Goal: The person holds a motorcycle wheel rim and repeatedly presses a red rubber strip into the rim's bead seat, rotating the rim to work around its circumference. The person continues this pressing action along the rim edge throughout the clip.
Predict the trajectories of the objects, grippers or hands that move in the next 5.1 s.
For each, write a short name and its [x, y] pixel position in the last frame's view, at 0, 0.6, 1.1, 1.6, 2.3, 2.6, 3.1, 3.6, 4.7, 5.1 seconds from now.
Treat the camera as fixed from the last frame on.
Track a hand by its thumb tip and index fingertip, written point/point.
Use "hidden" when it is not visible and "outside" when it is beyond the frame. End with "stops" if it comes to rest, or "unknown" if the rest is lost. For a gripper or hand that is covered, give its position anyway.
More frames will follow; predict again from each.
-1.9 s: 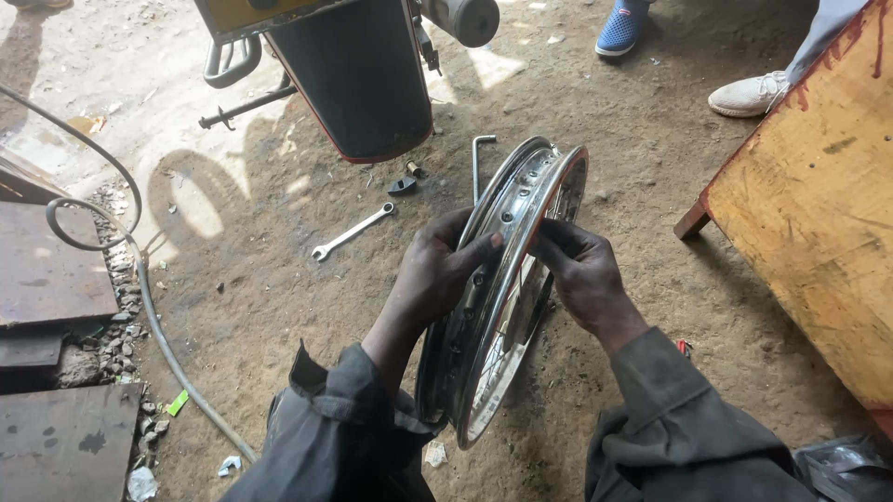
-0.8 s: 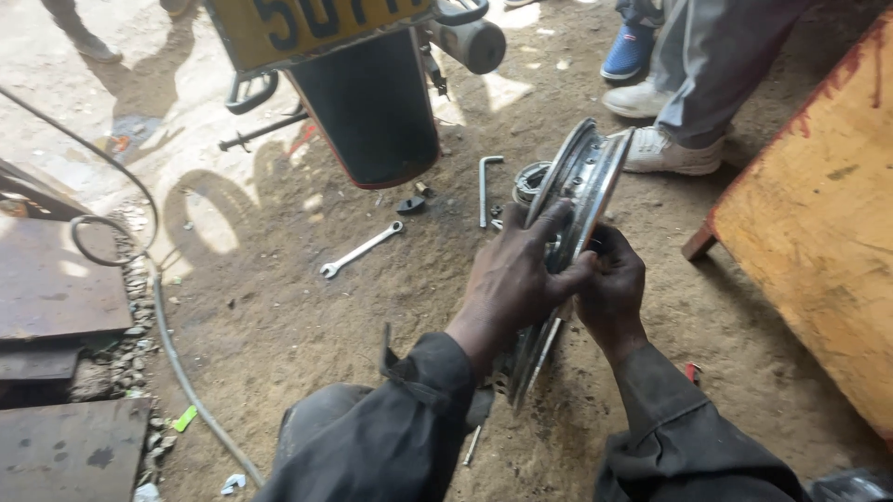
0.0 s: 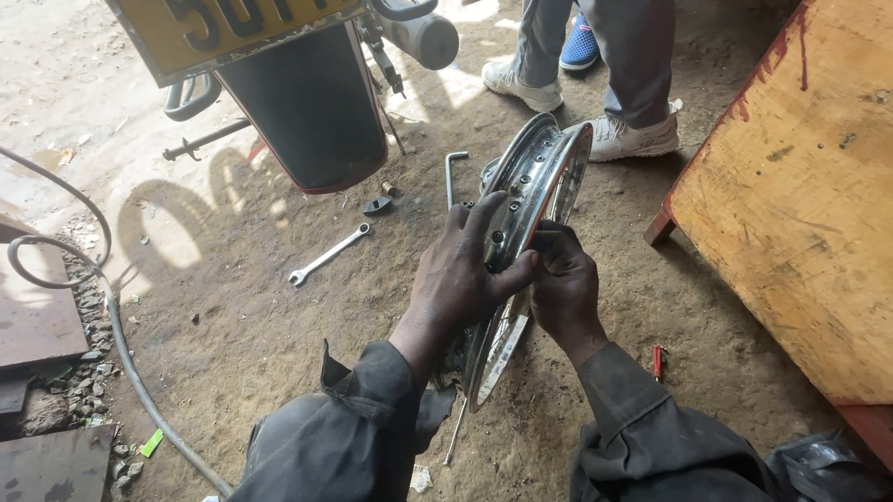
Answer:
left hand: [537, 259]/[503, 191] [538, 267]/[520, 207] [537, 266]/[518, 208] [525, 274]/[513, 215] [528, 273]/[513, 213] [515, 284]/[501, 222] [498, 295]/[486, 233] [527, 282]/[507, 219] [536, 265]/[514, 216] [527, 274]/[513, 221]
right hand: [520, 248]/[519, 248] [531, 254]/[529, 238] [527, 244]/[530, 231] [497, 253]/[503, 231] [523, 239]/[523, 226] [522, 243]/[515, 234] [476, 272]/[479, 248] [508, 261]/[507, 242] [514, 230]/[522, 228] [526, 241]/[519, 229]

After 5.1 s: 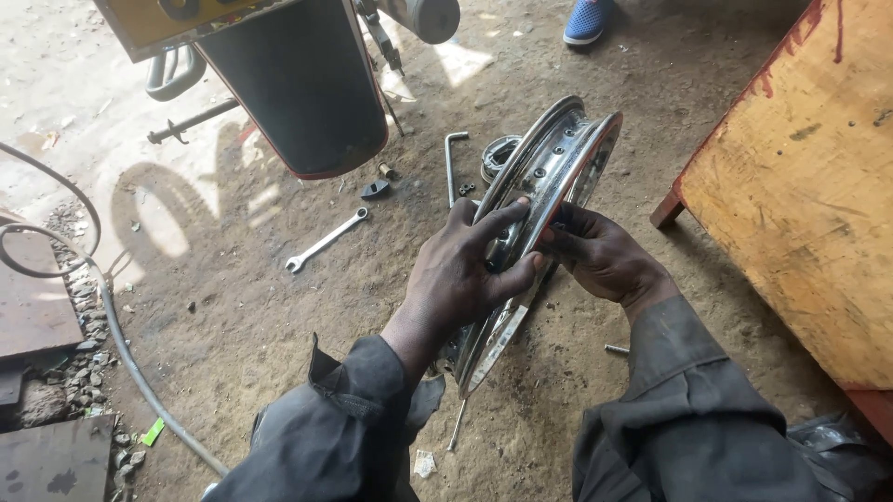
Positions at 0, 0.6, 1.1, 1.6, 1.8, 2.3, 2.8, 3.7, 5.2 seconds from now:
chrome spoked motorcycle wheel rim with red stripe: [527, 248] [510, 245] [523, 254] [500, 264] [504, 261] [505, 260] [511, 260] [502, 259] [498, 271]
left hand: [541, 263]/[524, 207] [515, 254]/[498, 197] [536, 272]/[514, 210] [491, 206]/[459, 161] [514, 184]/[502, 194] [518, 186]/[483, 219] [525, 193]/[514, 190] [516, 194]/[503, 182] [505, 207]/[492, 188]
right hand: [536, 228]/[530, 214] [491, 238]/[502, 222] [531, 223]/[533, 214] [510, 223]/[503, 217] [511, 221]/[508, 212] [493, 218]/[498, 203] [511, 202]/[516, 215] [498, 236]/[502, 208] [481, 248]/[481, 222]

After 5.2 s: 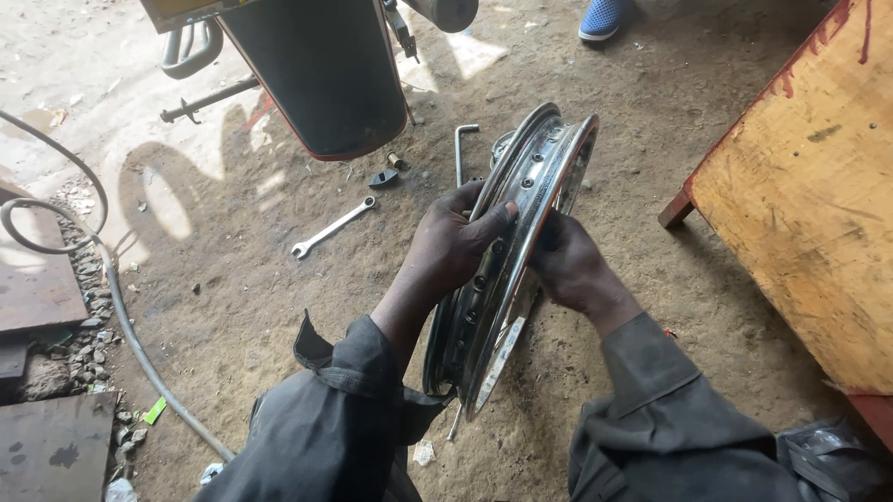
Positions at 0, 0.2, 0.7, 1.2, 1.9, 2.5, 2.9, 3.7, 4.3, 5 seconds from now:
chrome spoked motorcycle wheel rim with red stripe: [509, 261] [509, 259] [510, 262] [508, 275] [490, 280] [491, 279] [495, 276] [502, 270] [496, 274] [494, 280]
small metal spoke wrench: hidden hidden hidden [578, 220] [514, 263] [533, 245] hidden hidden [528, 236] [529, 237]
left hand: [521, 196]/[506, 178] [515, 197]/[504, 178] [523, 199]/[514, 181] [511, 227]/[505, 182] [510, 219]/[501, 187] [514, 217]/[502, 183] [525, 213]/[506, 184] [524, 201]/[496, 174] [503, 194]/[494, 186] [518, 216]/[500, 182]
right hand: [493, 238]/[494, 211] [495, 234]/[502, 212] [509, 194]/[518, 208] [562, 215]/[563, 207] [483, 244]/[506, 237] [484, 233]/[495, 231] [516, 238]/[509, 230] [511, 232]/[524, 192] [501, 234]/[507, 201] [488, 217]/[529, 233]

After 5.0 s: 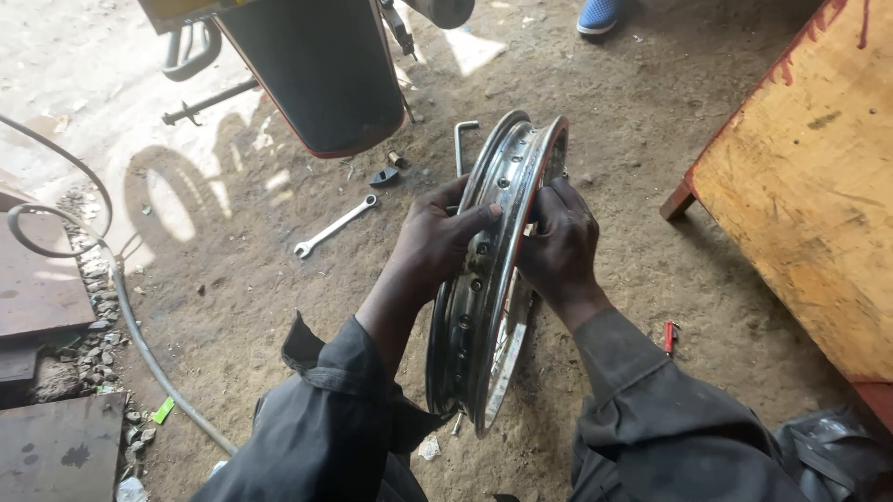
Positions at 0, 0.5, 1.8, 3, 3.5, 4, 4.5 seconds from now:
small metal spoke wrench: [530, 229] hidden hidden [514, 248] [522, 241] [522, 228] [509, 238]
left hand: [518, 207]/[500, 174] [511, 222]/[494, 190] [481, 239]/[473, 201] [497, 236]/[484, 197] [511, 216]/[494, 183] [501, 190]/[489, 183] [483, 184]/[491, 174]
right hand: [488, 210]/[529, 225] [492, 249]/[495, 239] [471, 263]/[479, 237] [489, 245]/[484, 227] [494, 226]/[511, 213] [527, 230]/[519, 208] [505, 208]/[490, 219]

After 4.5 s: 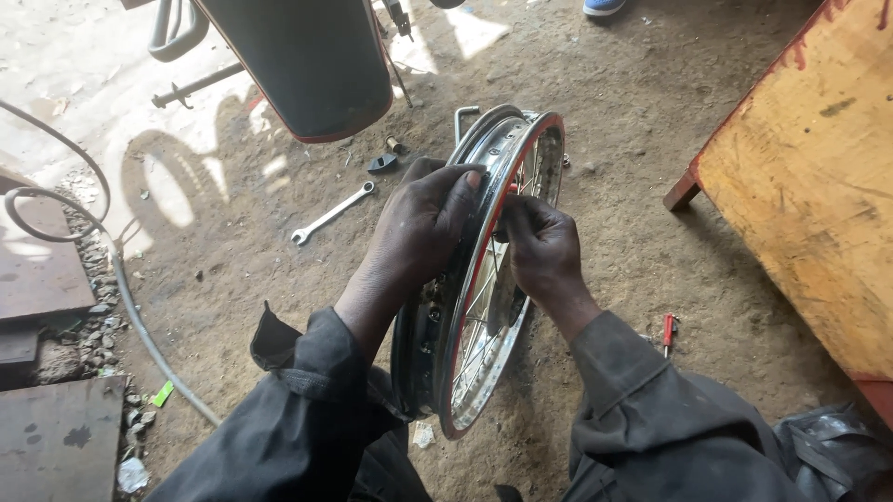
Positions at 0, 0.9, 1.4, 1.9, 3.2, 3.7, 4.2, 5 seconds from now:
left hand: [473, 174]/[484, 164] [471, 195]/[487, 173] [468, 219]/[484, 194] [469, 225]/[484, 201] [464, 231]/[480, 215] [446, 213]/[461, 198] [440, 205]/[455, 166] [456, 215]/[438, 151]
right hand: [498, 199]/[482, 210] [481, 219]/[494, 216] [494, 230]/[486, 221] [503, 235]/[496, 224] [503, 240]/[489, 224] [444, 237]/[456, 226] [471, 247]/[477, 233] [484, 211]/[473, 204]

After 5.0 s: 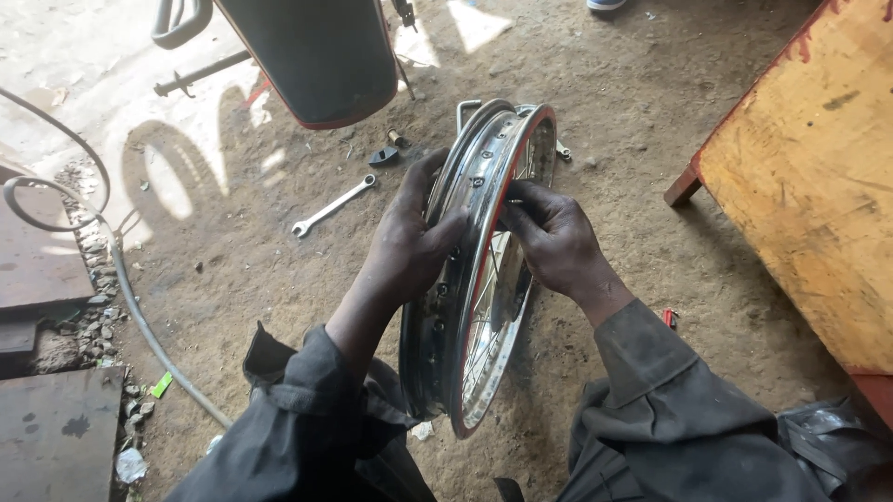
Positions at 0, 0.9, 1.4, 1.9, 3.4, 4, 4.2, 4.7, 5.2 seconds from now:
chrome spoked motorcycle wheel rim with red stripe: [477, 266] [481, 272] [488, 284] [484, 280] [474, 281] [478, 295] [473, 299] [458, 290] [452, 284]
small metal spoke wrench: hidden hidden hidden hidden hidden [531, 240] [514, 247] [502, 235] [485, 221]
left hand: [463, 206]/[447, 142] [472, 224]/[454, 157] [477, 226]/[456, 166] [497, 176]/[481, 175] [490, 174]/[472, 176] [538, 212]/[495, 188] [512, 237]/[483, 183] [484, 222]/[470, 174] [463, 212]/[452, 162]
right hand: [491, 203]/[480, 196] [487, 213]/[504, 217] [493, 223]/[484, 222] [496, 222]/[494, 211] [487, 217]/[484, 215] [497, 219]/[498, 225] [495, 228]/[495, 212] [479, 218]/[484, 208] [462, 205]/[468, 195]

